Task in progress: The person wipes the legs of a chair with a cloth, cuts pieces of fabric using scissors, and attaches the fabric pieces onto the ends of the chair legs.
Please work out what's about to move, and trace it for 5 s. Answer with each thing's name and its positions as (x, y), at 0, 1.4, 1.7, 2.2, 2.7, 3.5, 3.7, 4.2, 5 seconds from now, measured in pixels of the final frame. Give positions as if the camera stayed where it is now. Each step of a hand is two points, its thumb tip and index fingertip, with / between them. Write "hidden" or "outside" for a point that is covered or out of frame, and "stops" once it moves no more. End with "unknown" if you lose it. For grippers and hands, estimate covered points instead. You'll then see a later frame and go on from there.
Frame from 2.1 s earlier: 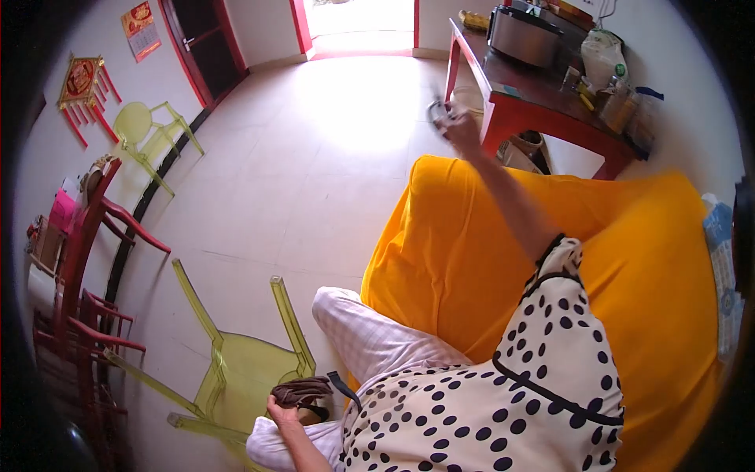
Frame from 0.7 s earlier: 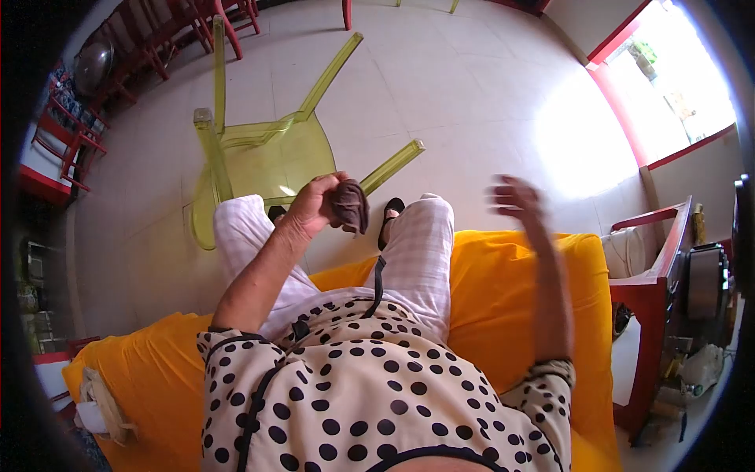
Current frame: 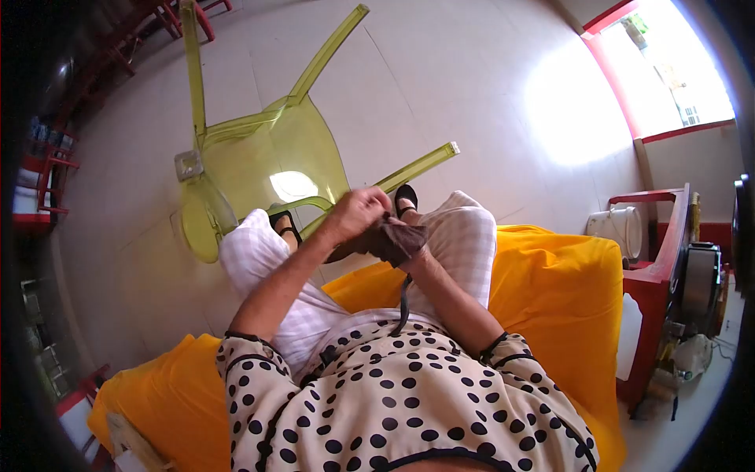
brown cloth: (389, 241) (414, 164) (384, 194) (368, 213) (374, 173) (393, 182) (383, 185) (396, 167) (395, 182)
left hand: (381, 206)/(386, 206) (351, 157)/(355, 158) (352, 166)/(354, 167) (370, 187)/(378, 196) (380, 167)/(385, 164) (402, 179)/(396, 155) (397, 183)/(391, 174) (403, 187)/(411, 172) (397, 170)/(378, 164)
right hand: (412, 204)/(386, 218) (423, 168)/(412, 165) (397, 184)/(388, 188) (394, 182)/(391, 170) (452, 134)/(441, 134) stops

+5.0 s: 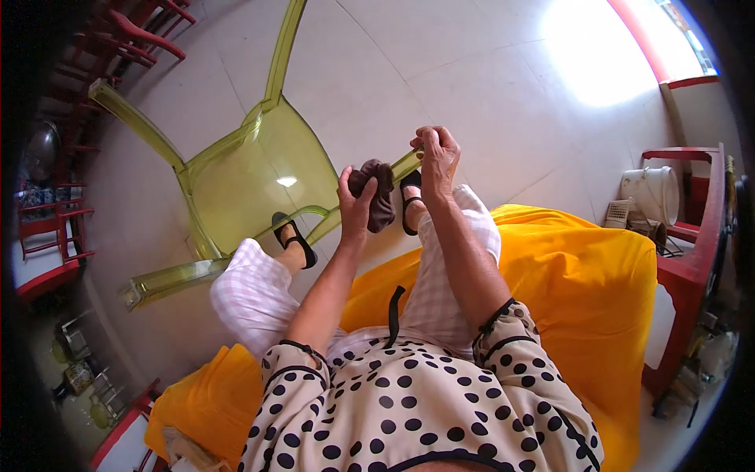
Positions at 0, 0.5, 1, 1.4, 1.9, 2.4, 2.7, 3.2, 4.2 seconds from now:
brown cloth: (375, 191) (360, 208) (367, 197) (364, 207) (350, 222) (367, 222) (377, 194) (378, 182) (377, 197)
left hand: (373, 179)/(355, 171) (350, 216)/(355, 196) (366, 196)/(355, 177) (358, 198)/(353, 185) (350, 215)/(348, 200) (354, 203)/(362, 199) (380, 197)/(382, 184) (389, 176)/(373, 163) (382, 179)/(376, 181)

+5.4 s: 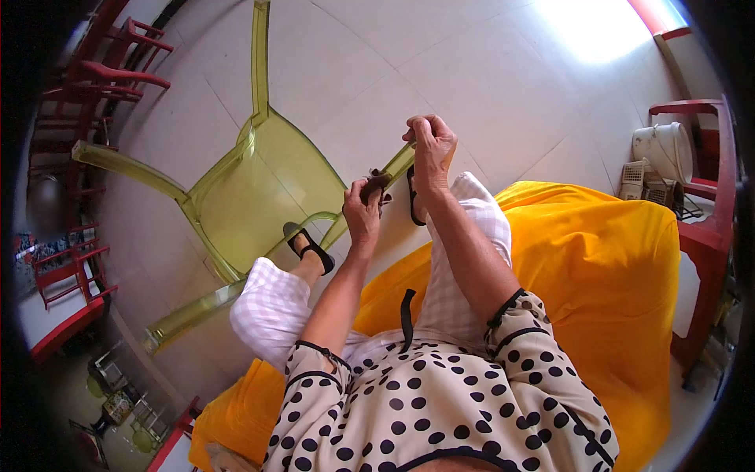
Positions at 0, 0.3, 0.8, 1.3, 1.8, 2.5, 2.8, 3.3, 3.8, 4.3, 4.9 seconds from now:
brown cloth: (376, 189) (375, 192) (392, 175) (372, 201) (378, 194) (384, 184) (371, 198) (383, 186) (399, 169) (368, 202) (395, 171)
left hand: (379, 188)/(369, 186) (379, 185)/(369, 188) (394, 165)/(382, 170) (372, 191)/(363, 195) (374, 186)/(363, 188) (388, 174)/(375, 183) (368, 191)/(358, 195) (381, 178)/(372, 180) (401, 162)/(390, 173) (362, 197)/(359, 201) (393, 165)/(383, 167)

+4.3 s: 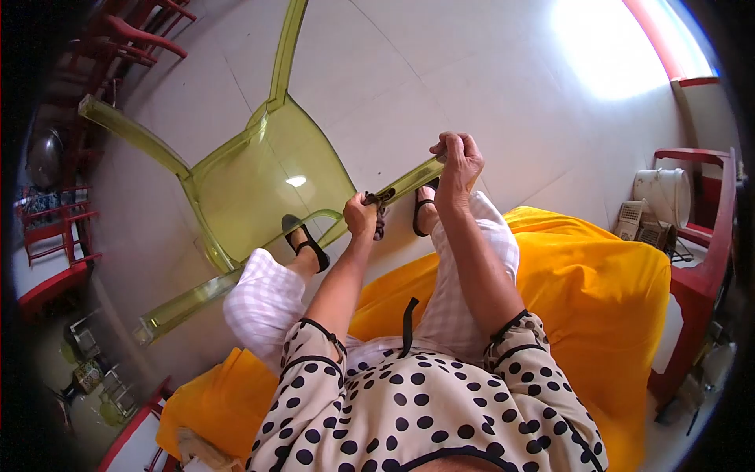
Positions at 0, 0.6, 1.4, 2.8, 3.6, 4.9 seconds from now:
brown cloth: (377, 208) (419, 183) (393, 195) (391, 195) (348, 270) (400, 205)
translucent green plastic chair: (267, 182) (268, 186) (265, 185) (265, 184) (260, 208) (259, 186)
left hand: (373, 201)/(369, 205) (417, 176)/(407, 176) (394, 193)/(384, 197) (391, 192)/(384, 196) (318, 246)/(336, 239) (322, 230)/(323, 221)
right hand: (450, 136)/(441, 140) (451, 136)/(441, 140) (452, 134)/(444, 136) (451, 133)/(445, 136) (470, 139)/(451, 134) (406, 191)/(400, 184)

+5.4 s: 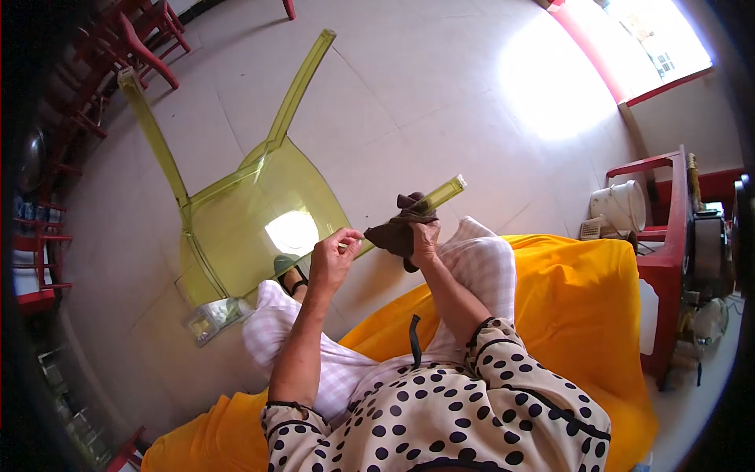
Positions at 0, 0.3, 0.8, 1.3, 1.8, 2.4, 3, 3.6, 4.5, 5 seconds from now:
brown cloth: (401, 228) (442, 200) (451, 193) (446, 193) (457, 213) (379, 299) (386, 281) (393, 270) (393, 239) (384, 235)
left hand: (360, 242)/(358, 237) (358, 241)/(357, 235) (373, 239)/(371, 234) (367, 240)/(367, 235) (362, 239)/(361, 234) (400, 300)/(404, 252) (403, 285)/(400, 251) (403, 280)/(398, 258) (392, 242)/(392, 225) (406, 230)/(400, 223)
right hand: (408, 215)/(414, 198) (447, 181)/(452, 172) (453, 170)/(455, 173) (452, 178)/(454, 179) (469, 204)/(463, 193) (390, 277)/(390, 269) (416, 251)/(410, 236) (412, 250)/(404, 247) (462, 172)/(446, 174) (462, 173)/(448, 172)

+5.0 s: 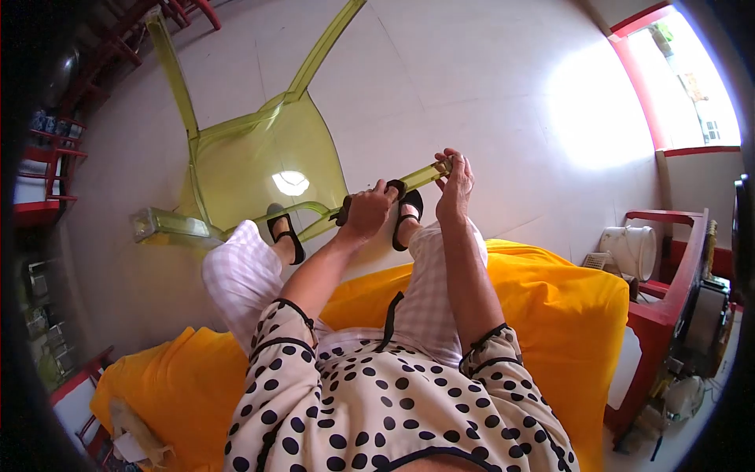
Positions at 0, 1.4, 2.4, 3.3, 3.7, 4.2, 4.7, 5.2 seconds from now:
brown cloth: (369, 201) (385, 200) (401, 211) (404, 197) (421, 210) (434, 198) (467, 183) (405, 190)
translucent green plastic chair: (265, 169) (274, 170) (276, 168) (280, 166) (286, 167) (290, 168) stops
left hand: (392, 201)/(388, 192) (389, 206)/(396, 192) (401, 199)/(409, 186) (400, 206)/(406, 187) (424, 190)/(431, 174) (427, 180)/(432, 166) (461, 178)/(481, 168) (406, 164)/(401, 164)

